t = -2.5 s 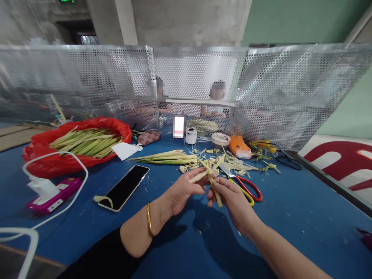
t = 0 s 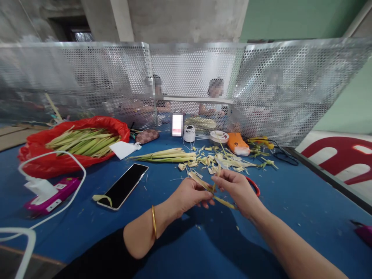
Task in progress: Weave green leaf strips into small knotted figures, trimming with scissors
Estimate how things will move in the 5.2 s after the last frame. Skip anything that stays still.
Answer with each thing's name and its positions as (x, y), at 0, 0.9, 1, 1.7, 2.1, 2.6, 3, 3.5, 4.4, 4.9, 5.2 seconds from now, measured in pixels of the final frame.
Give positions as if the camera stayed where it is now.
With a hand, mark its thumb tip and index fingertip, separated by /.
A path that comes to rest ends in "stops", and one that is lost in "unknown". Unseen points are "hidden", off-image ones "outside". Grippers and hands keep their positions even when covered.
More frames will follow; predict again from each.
woven leaf strip figure: (210, 190) (210, 195) (210, 194) (204, 187) (205, 188) (204, 187) (202, 181) (203, 181) (206, 186) stops
left hand: (215, 195)/(216, 195) (217, 196)/(217, 202) (218, 198)/(216, 203) (207, 185)/(205, 188) (208, 179)/(207, 183) (208, 179)/(206, 182) (203, 175)/(203, 180) (208, 183)/(207, 185) (212, 182)/(213, 184) (211, 191)/(214, 186) (211, 190)/(214, 189)
right hand: (212, 176)/(218, 184) (212, 182)/(212, 188) (214, 180)/(214, 186) (210, 187)/(203, 188) (210, 187)/(203, 189) (209, 189)/(204, 190) (209, 190)/(209, 182) (201, 196)/(195, 196) (213, 181)/(214, 184) (213, 182)/(212, 185) (212, 183)/(212, 187)

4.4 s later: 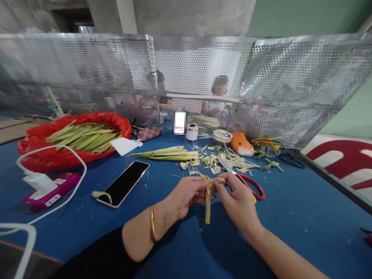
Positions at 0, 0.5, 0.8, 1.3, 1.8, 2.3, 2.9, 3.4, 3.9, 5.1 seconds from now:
woven leaf strip figure: (209, 186) (207, 185) (207, 187) (207, 186) (202, 188) (206, 183) (208, 181) (205, 178) (208, 180) (211, 181)
left hand: (216, 182)/(216, 185) (214, 192)/(217, 187) (214, 191)/(218, 190) (213, 186)/(213, 188) (210, 177)/(209, 182) (208, 181)/(209, 182) (213, 179)/(213, 184) (210, 186)/(209, 179) (212, 184)/(212, 185) (214, 182)/(213, 182)
right hand: (217, 181)/(217, 185) (216, 183)/(215, 186) (216, 183)/(216, 188) (214, 186)/(215, 190) (211, 193)/(202, 189) (213, 189)/(207, 192) (217, 181)/(215, 186) (216, 185)/(213, 189) (216, 185)/(214, 187) (211, 180)/(215, 186)

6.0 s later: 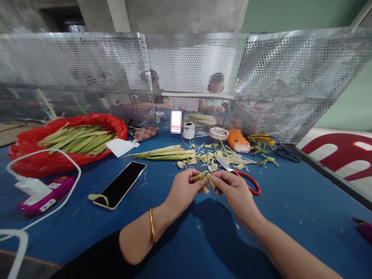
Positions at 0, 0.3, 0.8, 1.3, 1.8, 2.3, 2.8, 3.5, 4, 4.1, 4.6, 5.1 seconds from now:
woven leaf strip figure: (205, 178) (205, 179) (208, 186) (215, 190) (215, 204) (203, 178) (200, 174) (202, 172) (197, 173) (199, 174) (202, 179) (208, 189)
left hand: (209, 182)/(206, 179) (206, 183)/(205, 181) (204, 190)/(210, 188) (221, 196)/(217, 193) (224, 207)/(222, 212) (208, 175)/(210, 180) (208, 173)/(210, 178) (209, 176)/(213, 178) (204, 172)/(204, 175) (208, 177)/(206, 179) (210, 177)/(205, 180) (213, 193)/(210, 197)
right hand: (210, 176)/(211, 182) (208, 178)/(212, 180) (209, 176)/(210, 185) (217, 173)/(218, 180) (210, 177)/(212, 187) (221, 168)/(221, 171) (198, 190)/(199, 189) (202, 188)/(206, 194) (206, 178)/(209, 185) (206, 179)/(209, 186) (207, 187)/(217, 194) (214, 173)/(215, 178)

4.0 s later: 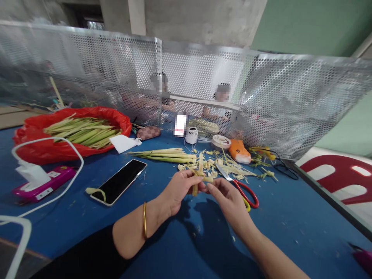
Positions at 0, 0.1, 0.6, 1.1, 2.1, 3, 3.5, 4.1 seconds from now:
woven leaf strip figure: (199, 178) (201, 180) (204, 184) (209, 195) (209, 215) (208, 198) (210, 198) (214, 203)
left hand: (206, 178)/(205, 181) (210, 183)/(208, 185) (212, 184)/(206, 186) (214, 201)/(210, 204) (220, 216)/(208, 222) (218, 191)/(210, 205) (211, 190)/(217, 201) (216, 198)/(217, 209)
right hand: (208, 184)/(209, 191) (208, 185)/(209, 193) (208, 193)/(218, 202) (216, 181)/(216, 186) (207, 191)/(212, 198) (210, 185)/(212, 192) stops

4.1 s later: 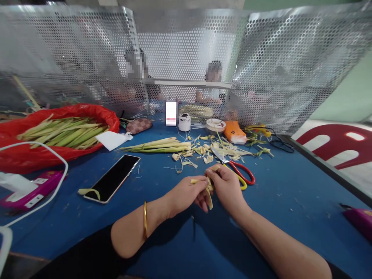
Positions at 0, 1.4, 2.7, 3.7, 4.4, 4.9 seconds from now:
woven leaf strip figure: (208, 188) (198, 168) (199, 170) (203, 187) (205, 199) (202, 177)
left hand: (210, 182)/(212, 193) (206, 171)/(202, 169) (207, 171)/(201, 178) (209, 182)/(198, 192) (215, 197)/(200, 206) (205, 169)/(201, 184)
right hand: (206, 170)/(207, 177) (202, 179)/(197, 187) (203, 178)/(208, 190) (201, 175)/(205, 178) (201, 177)/(207, 184) (210, 170)/(206, 165)

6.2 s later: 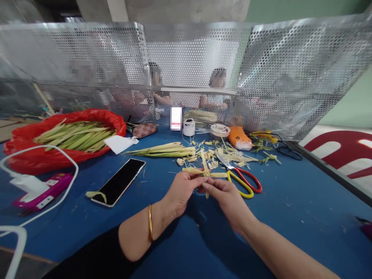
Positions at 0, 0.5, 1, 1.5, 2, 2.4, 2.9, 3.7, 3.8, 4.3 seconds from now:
woven leaf strip figure: (206, 174) (205, 175) (202, 172) (205, 176) (204, 179) (208, 188) (210, 196) (215, 200) (213, 191) (203, 177)
left hand: (212, 179)/(211, 178) (212, 180)/(209, 174) (208, 173)/(206, 174) (210, 176)/(208, 180) (208, 175)/(206, 182) (216, 188)/(213, 193) (218, 194)/(212, 203) (222, 197)/(217, 211) (218, 185)/(218, 198) (211, 178)/(206, 185)
right hand: (201, 183)/(201, 192) (199, 189)/(201, 194) (214, 175)/(215, 178) (207, 184)/(212, 197) (208, 177)/(214, 193) (211, 175)/(215, 186) (205, 183)/(208, 187) (210, 174)/(214, 184) (221, 163)/(216, 169) (205, 186)/(213, 200)

